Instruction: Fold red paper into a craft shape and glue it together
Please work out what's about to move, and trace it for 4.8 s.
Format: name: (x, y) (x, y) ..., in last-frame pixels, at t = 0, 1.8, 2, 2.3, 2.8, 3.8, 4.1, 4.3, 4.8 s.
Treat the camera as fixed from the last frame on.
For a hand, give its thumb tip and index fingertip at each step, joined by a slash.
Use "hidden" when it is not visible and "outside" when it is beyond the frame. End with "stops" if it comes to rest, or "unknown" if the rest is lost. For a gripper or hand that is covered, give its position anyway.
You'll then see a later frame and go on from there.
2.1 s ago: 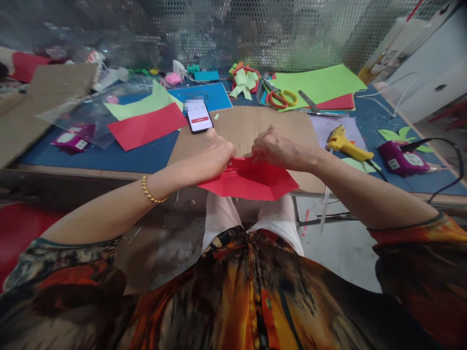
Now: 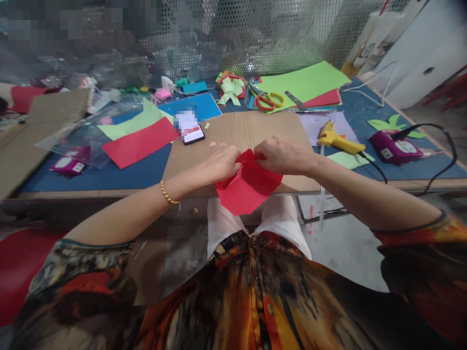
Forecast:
creased red paper: (247, 185) (245, 183) (244, 181) (244, 186) (224, 197) (245, 178) (246, 166) (249, 163) (252, 166)
left hand: (236, 163)/(233, 169) (233, 165)/(235, 165) (235, 164)/(235, 164) (235, 163)/(236, 165) (234, 157)/(235, 165) (237, 154)/(236, 161) (239, 157)/(239, 160) (242, 156)/(242, 158) unknown
right hand: (261, 159)/(261, 166) (248, 161)/(242, 154) unknown

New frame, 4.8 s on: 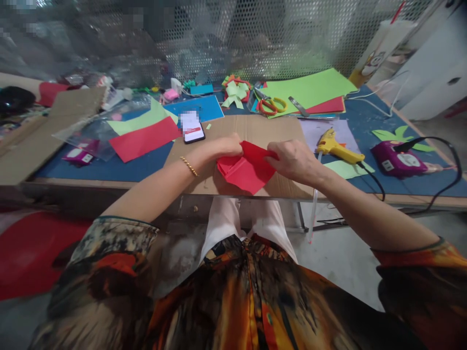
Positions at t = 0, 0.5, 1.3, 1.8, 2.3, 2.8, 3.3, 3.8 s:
creased red paper: (247, 168) (243, 170) (236, 173) (235, 174) (232, 180) stops
right hand: (270, 157)/(270, 161) (266, 142)/(269, 154) (255, 167)/(254, 168) (246, 180)/(250, 175) (250, 194)/(256, 176) (247, 194)/(256, 179) (251, 189)/(256, 176) (261, 177)/(268, 173)

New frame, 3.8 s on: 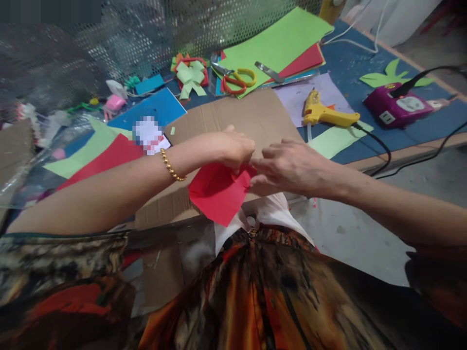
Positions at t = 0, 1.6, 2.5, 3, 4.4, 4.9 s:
creased red paper: (221, 192) (244, 181) (242, 179) (240, 181) (231, 183) (231, 181)
left hand: (235, 168)/(238, 169) (231, 163)/(222, 156) (229, 162)/(217, 162) (226, 159)/(214, 161) (224, 155)/(228, 164) (226, 152)/(228, 161)
right hand: (251, 178)/(257, 168) (242, 150)/(240, 152) (236, 142)/(239, 146) (237, 145)/(236, 150) (234, 149)/(228, 161) (235, 149)/(225, 155)

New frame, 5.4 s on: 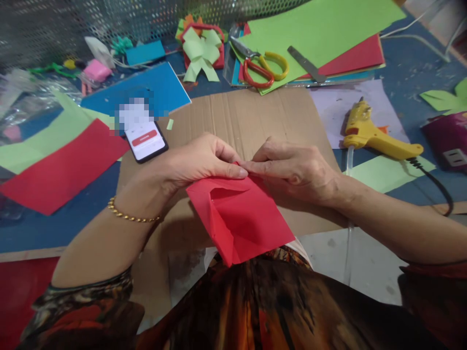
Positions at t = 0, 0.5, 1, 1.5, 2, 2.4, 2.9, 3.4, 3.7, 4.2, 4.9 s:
left hand: (247, 177)/(243, 179) (243, 178)/(240, 182) (244, 179)/(240, 182) (243, 180)/(240, 183) (244, 181)/(238, 183) (243, 181)/(239, 184) (239, 180)/(239, 184) (237, 179)/(235, 185) (236, 178)/(232, 185) unknown
right hand: (251, 179)/(250, 184) (244, 159)/(263, 176) (237, 179)/(258, 182) (241, 163)/(267, 183) (239, 177)/(263, 186) (242, 173)/(258, 184) (242, 173)/(258, 183) (236, 178)/(260, 183) (238, 176)/(261, 182) (247, 175)/(260, 183) (240, 172)/(259, 184)

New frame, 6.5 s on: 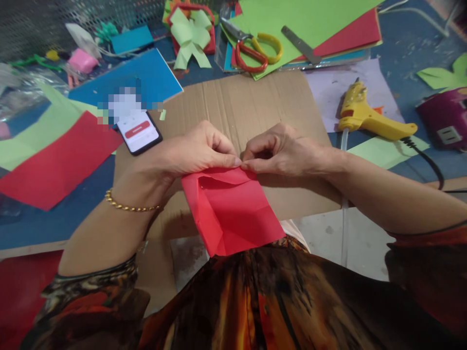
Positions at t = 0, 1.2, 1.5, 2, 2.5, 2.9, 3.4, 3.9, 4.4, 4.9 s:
creased red paper: (232, 210) (237, 210) (236, 209) (242, 211) (238, 209) (245, 211) (256, 213) stops
left hand: (239, 163)/(224, 173) (234, 171)/(221, 179) (237, 166)/(223, 177) (237, 167)/(226, 177) (238, 161)/(220, 171) (233, 165)/(219, 172) (209, 159)/(217, 166) (226, 200)/(236, 187) (230, 205)/(235, 193) (229, 205)/(239, 192)
right hand: (244, 165)/(255, 174) (244, 164)/(255, 174) (245, 164)/(255, 174) (248, 162)/(259, 172) (244, 160)/(255, 168) (240, 164)/(250, 171) (244, 168)/(252, 174) (246, 170)/(249, 174) (261, 175)/(262, 183) (267, 177)/(263, 180)

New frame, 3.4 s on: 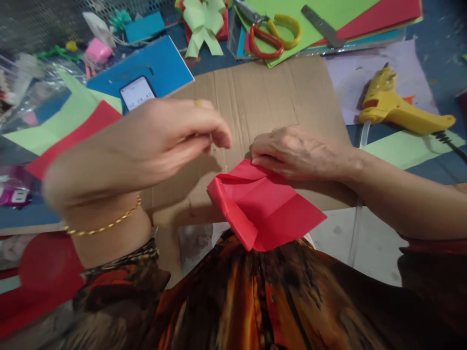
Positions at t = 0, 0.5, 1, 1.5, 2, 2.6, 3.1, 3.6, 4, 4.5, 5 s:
creased red paper: (263, 206) (264, 203) (263, 203) (263, 202) (260, 204) (257, 208) (256, 206) (257, 210) (257, 211) (256, 211) (266, 184)
left hand: (219, 148)/(226, 156) (234, 191)/(244, 179) (237, 196)/(242, 185) (236, 196)/(246, 184) (235, 195)/(242, 184) (233, 197)/(243, 188) (233, 199)/(245, 190) (238, 160)/(250, 161) (244, 172)/(245, 173) (243, 170)/(243, 174) (240, 152)/(241, 148)
right hand: (252, 161)/(261, 167) (255, 162)/(257, 167) (271, 167)/(271, 176) (276, 170)/(272, 174) (269, 170)/(267, 172) (262, 171)/(259, 173) (270, 174)/(262, 173) (268, 184)/(260, 181) (269, 181)/(258, 179) (273, 182)/(255, 178) (256, 145)/(251, 152)

